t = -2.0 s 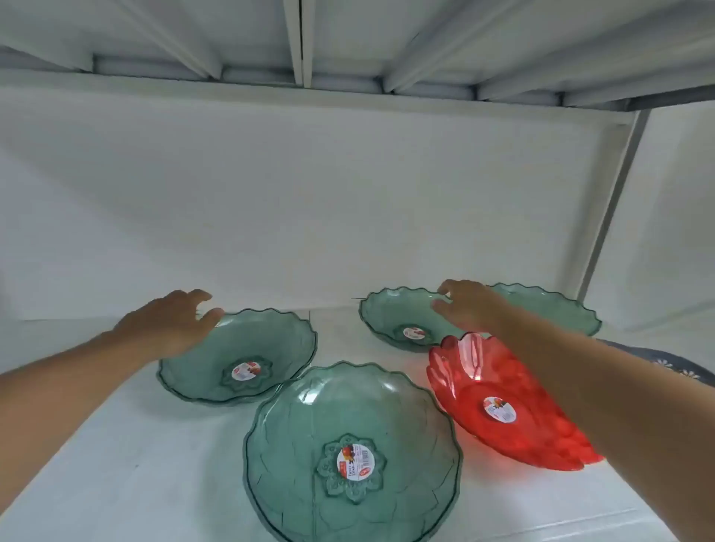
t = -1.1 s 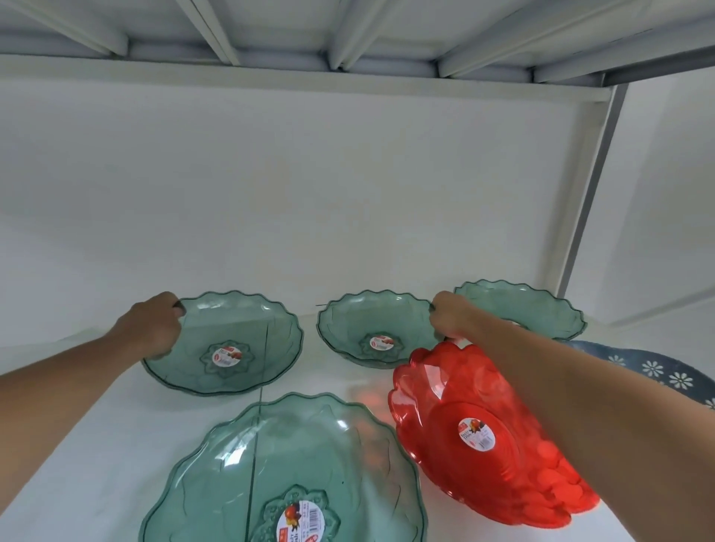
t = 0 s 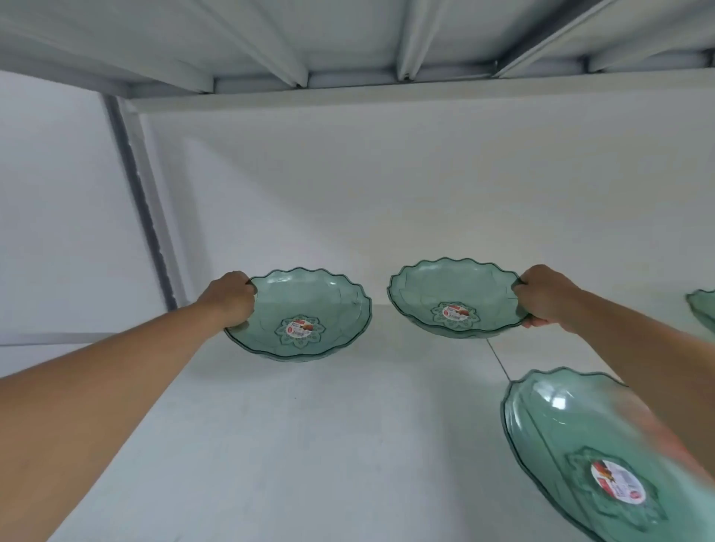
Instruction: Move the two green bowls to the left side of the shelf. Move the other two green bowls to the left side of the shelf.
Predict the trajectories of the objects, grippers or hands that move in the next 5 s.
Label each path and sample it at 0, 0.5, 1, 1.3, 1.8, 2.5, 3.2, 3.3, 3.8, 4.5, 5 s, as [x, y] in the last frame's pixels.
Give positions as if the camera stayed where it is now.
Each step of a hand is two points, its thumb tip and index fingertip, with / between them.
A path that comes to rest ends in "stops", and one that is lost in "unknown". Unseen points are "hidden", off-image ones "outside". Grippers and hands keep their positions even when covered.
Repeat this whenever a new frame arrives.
green scalloped plastic bowl: [299, 313] [251, 312] [240, 315] [241, 313] [252, 308] stops
green scalloped plastic bowl: [457, 297] [406, 298] [369, 311] [362, 310] stops
green scalloped plastic bowl: [609, 464] [609, 464] [609, 464] [609, 464] [609, 464] [609, 464] [609, 464] [609, 464] [534, 367] [627, 307] [646, 300]
green scalloped plastic bowl: [704, 307] [704, 307] [704, 307] [704, 307] [704, 307] [704, 307] [704, 307] [704, 307] [704, 307] [704, 307] outside
left hand: [244, 299]/[249, 298] [194, 299]/[200, 306] [190, 304]/[195, 304] [197, 299]/[197, 308] [246, 254]/[242, 244] [432, 289]/[420, 278] [610, 361]/[574, 356] [609, 376]/[574, 373] [524, 305]/[509, 323] [580, 258]/[570, 279] [582, 274]/[580, 282]
right hand: [528, 291]/[522, 302] [468, 294]/[464, 304] [429, 310]/[422, 317] [422, 310]/[418, 314] [388, 265]/[403, 255] [592, 308]/[607, 295] outside outside outside outside outside

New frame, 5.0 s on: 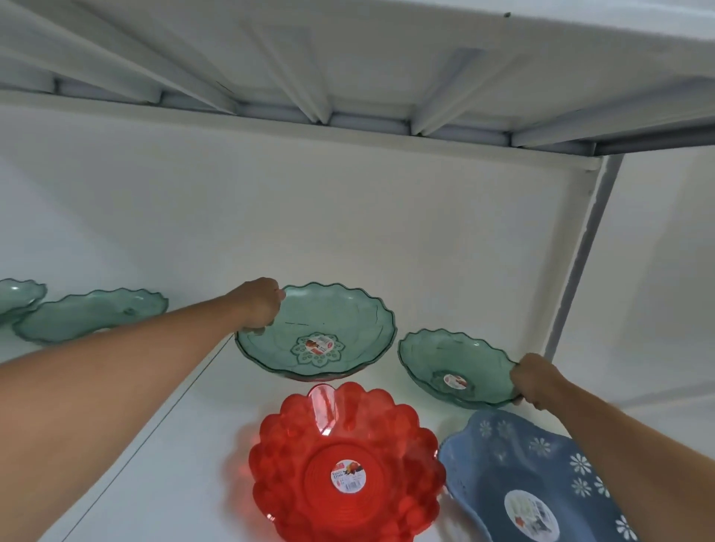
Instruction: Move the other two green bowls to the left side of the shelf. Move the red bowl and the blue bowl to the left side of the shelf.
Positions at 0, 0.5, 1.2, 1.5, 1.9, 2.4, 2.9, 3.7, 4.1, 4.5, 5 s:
green scalloped plastic bowl: [317, 331] [194, 330] outside outside outside outside outside outside stops
green scalloped plastic bowl: [460, 368] [391, 321] [174, 307] [151, 299] [133, 295] [123, 302] [122, 315] [95, 309] stops
left hand: [274, 301]/[273, 309] [128, 298]/[127, 314] outside outside outside outside outside outside [25, 298]/[75, 305] [150, 343]/[186, 350] [276, 380]/[292, 386]
right hand: [526, 384]/[521, 394] [449, 342]/[443, 354] [218, 320]/[221, 327] [196, 305]/[197, 311] [174, 300]/[175, 306] [159, 308]/[153, 312] [153, 320]/[147, 321] [90, 288]/[144, 278] [117, 327]/[181, 321] [230, 373]/[290, 357] [409, 503]/[469, 495]

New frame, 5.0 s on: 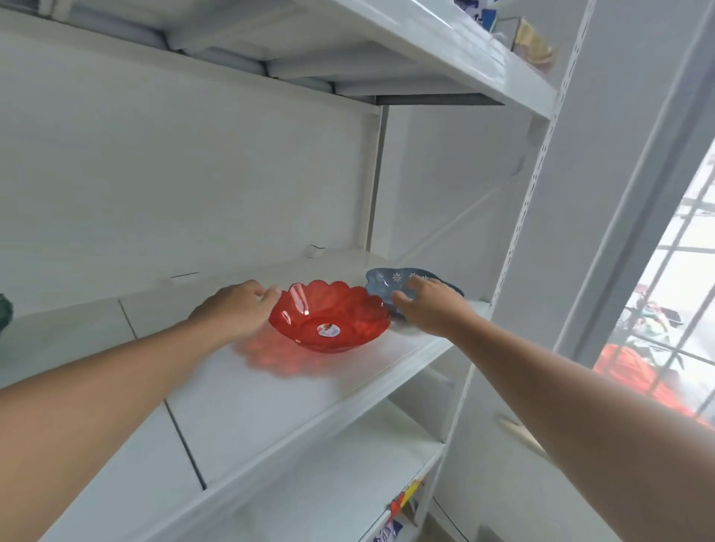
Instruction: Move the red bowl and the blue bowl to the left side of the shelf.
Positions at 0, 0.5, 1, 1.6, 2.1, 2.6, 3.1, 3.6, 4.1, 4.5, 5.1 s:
red scalloped plastic bowl: [328, 316] [321, 318] [321, 317] [270, 312] [113, 401] outside outside hidden hidden hidden hidden
blue bowl with white flowers: [404, 288] [404, 288] [407, 295] [380, 280] [290, 312] [177, 362] [55, 408] outside outside outside outside
left hand: [277, 284]/[268, 295] [289, 291]/[291, 306] [280, 291]/[287, 308] [209, 293]/[216, 302] outside outside unknown
right hand: [396, 292]/[404, 288] [446, 280]/[449, 276] [442, 289]/[443, 298] [421, 283]/[418, 290] [351, 306]/[342, 313] [273, 344]/[261, 348] [193, 374]/[182, 379] [108, 402]/[100, 411] outside outside outside

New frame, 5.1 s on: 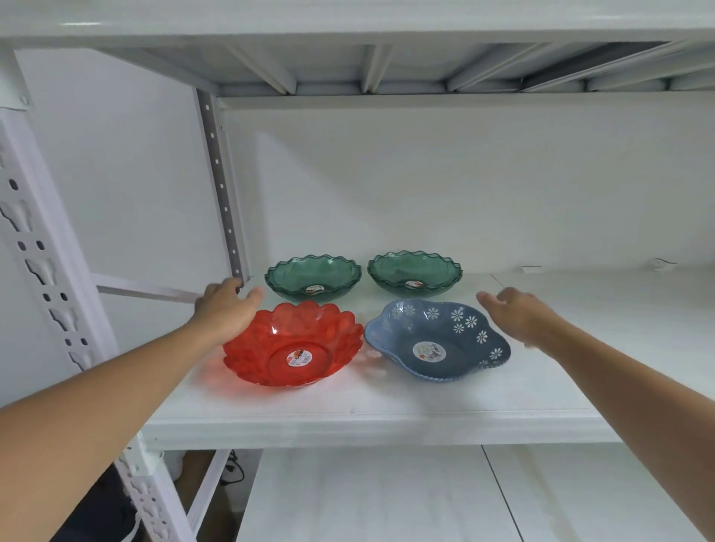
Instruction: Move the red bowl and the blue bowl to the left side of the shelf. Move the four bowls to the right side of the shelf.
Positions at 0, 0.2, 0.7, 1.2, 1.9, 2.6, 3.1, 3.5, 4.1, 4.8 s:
green scalloped plastic bowl: [314, 280] [314, 280] [314, 280] [314, 280] [314, 280] [318, 284] [328, 267] [381, 257] [492, 258] [565, 264]
green scalloped plastic bowl: [414, 276] [414, 276] [414, 276] [414, 276] [414, 276] [412, 279] [421, 275] [475, 273] [593, 278] [660, 279]
green scalloped plastic bowl: [314, 276] [314, 276] [314, 276] [314, 276] [314, 276] [317, 280] [327, 262] [380, 253] [484, 254] [551, 260]
green scalloped plastic bowl: [414, 272] [414, 272] [414, 272] [414, 272] [414, 272] [412, 274] [421, 270] [475, 268] [593, 273] [660, 273]
left hand: [260, 286]/[240, 284] [271, 245]/[262, 241] [291, 248]/[282, 243] [292, 249]/[281, 252] [298, 245]/[291, 241] [278, 278]/[283, 264] [287, 261]/[296, 245] [342, 254]/[354, 242] [451, 253]/[460, 238] [528, 260]/[534, 248]
right hand: [481, 292]/[497, 305] [465, 265]/[475, 258] [452, 269]/[460, 263] [441, 272]/[448, 265] [431, 250]/[441, 246] [454, 275]/[451, 272] [467, 269]/[460, 263] [527, 272]/[518, 267] [660, 276]/[642, 269] outside/[708, 270]

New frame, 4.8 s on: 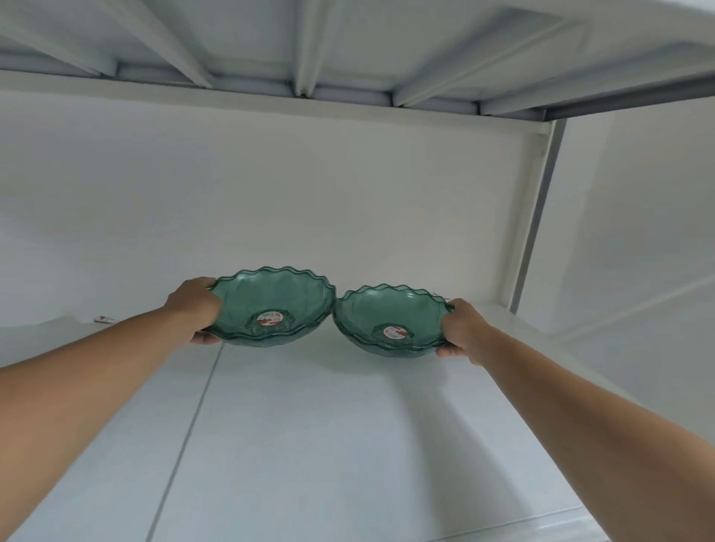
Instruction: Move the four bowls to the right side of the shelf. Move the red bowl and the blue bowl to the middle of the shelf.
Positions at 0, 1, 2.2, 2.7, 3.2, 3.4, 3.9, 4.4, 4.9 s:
green scalloped plastic bowl: [271, 311] [326, 323] stops
green scalloped plastic bowl: [393, 324] [436, 320] [431, 317] stops
green scalloped plastic bowl: [271, 304] [318, 318] [325, 315] stops
green scalloped plastic bowl: [393, 317] [436, 314] [431, 310] stops
blue bowl with white flowers: outside outside outside outside outside outside outside outside [88, 469]
left hand: [213, 308]/[230, 291] [282, 307]/[265, 300] [150, 337]/[154, 309] outside outside outside outside outside outside
right hand: [451, 321]/[441, 313] [479, 304]/[484, 304] [257, 340]/[275, 315] [21, 383]/[68, 348] outside outside outside/[25, 467] [19, 463]/[16, 475] [184, 498]/[200, 504]

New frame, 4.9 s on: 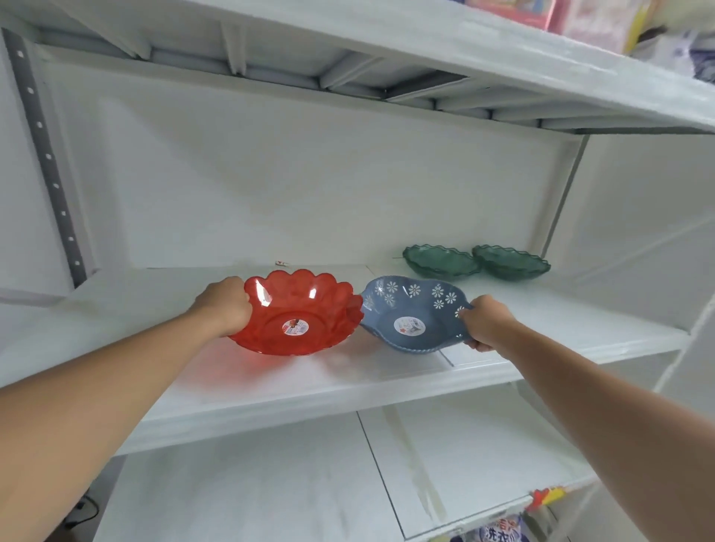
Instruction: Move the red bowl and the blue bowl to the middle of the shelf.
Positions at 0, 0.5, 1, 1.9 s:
red scalloped plastic bowl: [295, 313] [446, 300] [486, 297] [482, 310]
blue bowl with white flowers: [414, 314] [563, 313] [592, 309] [573, 304]
left hand: [242, 295]/[240, 298] [401, 285]/[398, 290] [444, 283]/[443, 291] [450, 301]/[445, 306]
right hand: [475, 320]/[470, 328] [621, 323]/[610, 326] [652, 325]/[641, 330] [609, 306]/[606, 318]

